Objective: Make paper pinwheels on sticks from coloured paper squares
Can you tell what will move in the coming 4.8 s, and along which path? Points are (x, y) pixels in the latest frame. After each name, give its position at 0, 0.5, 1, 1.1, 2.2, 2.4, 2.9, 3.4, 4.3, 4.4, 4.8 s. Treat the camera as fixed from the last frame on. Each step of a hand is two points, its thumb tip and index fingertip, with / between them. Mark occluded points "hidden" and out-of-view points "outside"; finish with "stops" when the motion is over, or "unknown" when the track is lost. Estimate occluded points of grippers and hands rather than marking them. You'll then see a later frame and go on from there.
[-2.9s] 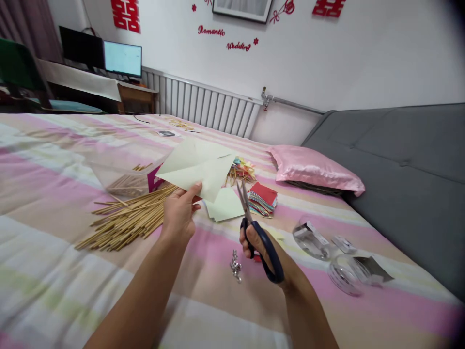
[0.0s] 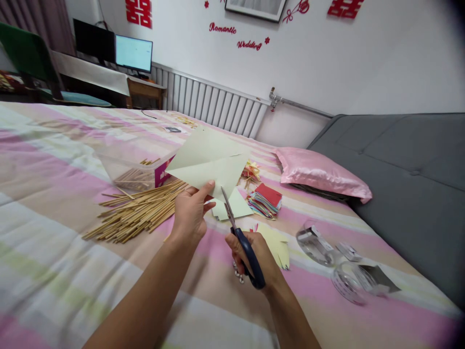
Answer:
pale green paper square: (209, 162) (210, 161) (214, 163) (214, 163) (227, 169) (226, 168) (227, 167) (211, 166) (261, 212) (263, 212) (237, 175)
navy-handled scissors: (235, 227) (235, 226) (236, 227) (236, 227) (241, 226) (241, 226) (242, 226) (255, 219) (308, 214) (311, 214) (324, 209)
left hand: (219, 181)/(210, 186) (218, 181)/(210, 186) (221, 182)/(213, 186) (222, 183)/(215, 186) (232, 189)/(228, 192) (232, 189)/(228, 192) (232, 189)/(227, 192) (223, 184)/(216, 186) (250, 208)/(248, 209) (251, 213)/(249, 212) (235, 190)/(228, 188)
right hand: (225, 236)/(237, 258) (224, 234)/(236, 258) (226, 233)/(237, 255) (226, 233)/(238, 254) (231, 230)/(236, 250) (231, 229)/(238, 252) (230, 228)/(240, 253) (244, 221)/(244, 239) (286, 234)/(294, 232) (288, 232)/(295, 230) (306, 210)/(300, 222)

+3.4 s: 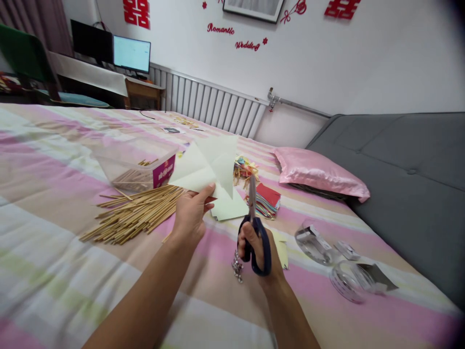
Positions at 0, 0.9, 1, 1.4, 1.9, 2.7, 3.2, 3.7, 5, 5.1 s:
pale green paper square: (209, 167) (259, 212) (261, 212) (235, 175) (204, 162) (208, 162) stops
navy-handled scissors: (253, 219) (306, 214) (309, 213) (321, 209) (289, 216) (237, 227) stops
left hand: (221, 184)/(214, 187) (248, 208)/(246, 209) (249, 213)/(247, 212) (233, 190)/(226, 188) (209, 176)/(199, 177) (214, 177)/(206, 181) stops
right hand: (242, 221)/(242, 239) (284, 233)/(291, 232) (286, 231)/(292, 230) (304, 210)/(298, 221) unknown

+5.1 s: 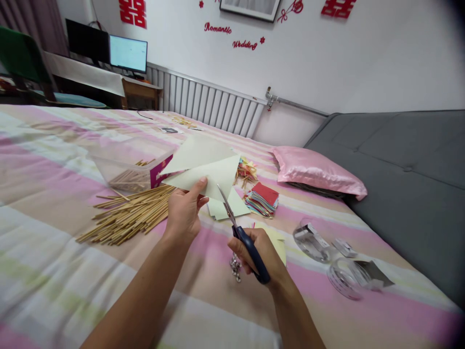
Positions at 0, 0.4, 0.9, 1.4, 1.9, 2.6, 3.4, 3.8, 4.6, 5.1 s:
pale green paper square: (203, 165) (211, 158) (217, 162) (220, 163) (220, 164) (220, 166) (222, 165) (224, 168) (216, 163) (249, 195)
navy-handled scissors: (235, 226) (237, 224) (237, 222) (237, 222) (238, 222) (238, 222) (238, 222) (239, 222) (294, 219) (296, 227)
left hand: (211, 177)/(204, 179) (215, 179)/(207, 182) (219, 183)/(212, 181) (221, 184)/(214, 189) (221, 184)/(216, 181) (221, 185)/(214, 180) (221, 186)/(216, 182) (223, 186)/(218, 182) (221, 185)/(211, 185) (252, 206)/(244, 208)
right hand: (221, 242)/(242, 254) (224, 243)/(242, 249) (226, 240)/(239, 248) (226, 238)/(237, 247) (226, 236)/(242, 249) (224, 234)/(240, 250) (225, 236)/(241, 249) (225, 232)/(240, 250) (289, 224)/(291, 237) (295, 232)/(300, 234)

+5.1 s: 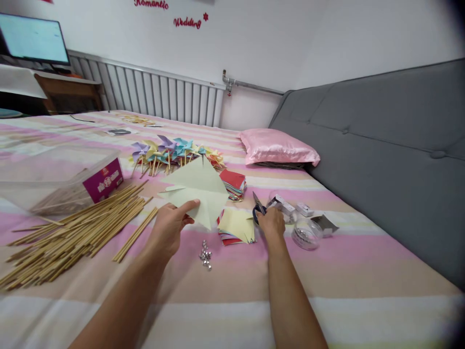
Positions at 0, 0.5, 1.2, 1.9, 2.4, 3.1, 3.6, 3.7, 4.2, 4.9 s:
pale green paper square: (198, 190) (210, 203) (207, 207) (193, 196) (201, 199) (205, 215) stops
navy-handled scissors: (259, 207) (260, 211) (262, 221) stops
left hand: (201, 200)/(196, 205) (204, 212)/(206, 208) (196, 199)/(201, 197) (185, 198)/(186, 191) (191, 200)/(195, 192) (200, 215)/(203, 218) (199, 217)/(207, 212) (200, 218)/(208, 211) (204, 217)/(211, 208) (205, 214)/(205, 203)
right hand: (259, 212)/(265, 212) (235, 196)/(234, 192) (230, 196)/(231, 191) (230, 203)/(226, 191) (213, 224)/(206, 220) (219, 228)/(223, 231) (219, 217)/(226, 222) (218, 217)/(226, 222) (217, 214)/(226, 220) (214, 214)/(223, 214)

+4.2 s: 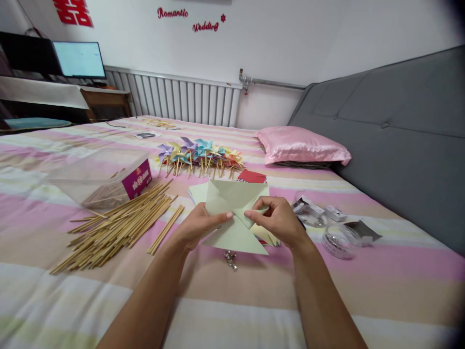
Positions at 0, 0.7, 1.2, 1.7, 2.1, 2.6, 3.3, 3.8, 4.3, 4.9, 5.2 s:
pale green paper square: (235, 213) (234, 213) (230, 205) (234, 207) (237, 208) (236, 209) (230, 206) (212, 200) (214, 200) (215, 196) (214, 195)
left hand: (234, 214)/(238, 205) (235, 211)/(232, 201) (232, 203)/(224, 190) (233, 204)/(230, 192) (236, 208)/(232, 196) (238, 209)/(236, 196) (232, 203)/(225, 193) (214, 196)/(209, 191) (217, 198)/(215, 195) (220, 194)/(211, 188) (219, 195)/(213, 192)
right hand: (246, 211)/(254, 218) (243, 211)/(252, 212) (238, 205)/(245, 187) (241, 206)/(246, 193) (241, 209)/(246, 194) (240, 209)/(244, 194) (238, 206)/(248, 187) (236, 230)/(224, 215) (229, 227)/(219, 222) (226, 209)/(225, 213) (227, 205)/(226, 210)

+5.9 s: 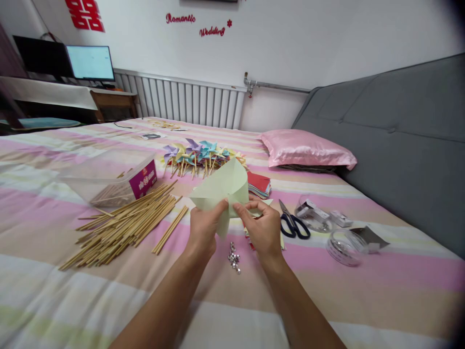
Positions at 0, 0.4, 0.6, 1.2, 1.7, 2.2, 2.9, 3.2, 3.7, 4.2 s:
pale green paper square: (225, 195) (229, 195) (230, 195) (229, 195) (225, 192) (241, 197) (244, 217) (242, 216) (239, 218) (239, 220)
left hand: (231, 198)/(222, 192) (234, 198)/(226, 191) (234, 199)/(226, 189) (234, 198)/(224, 190) (227, 196)/(218, 188) (234, 199)/(234, 191) (244, 210)/(244, 213) (241, 208)/(240, 210) (240, 211)/(238, 207) (240, 214)/(239, 208)
right hand: (237, 204)/(241, 211) (239, 201)/(245, 211) (240, 202)/(246, 212) (238, 203)/(246, 212) (238, 200)/(248, 193) (248, 198)/(249, 190) (248, 212)/(247, 200) (245, 213)/(245, 200) (242, 216)/(243, 200) (242, 217)/(242, 202)

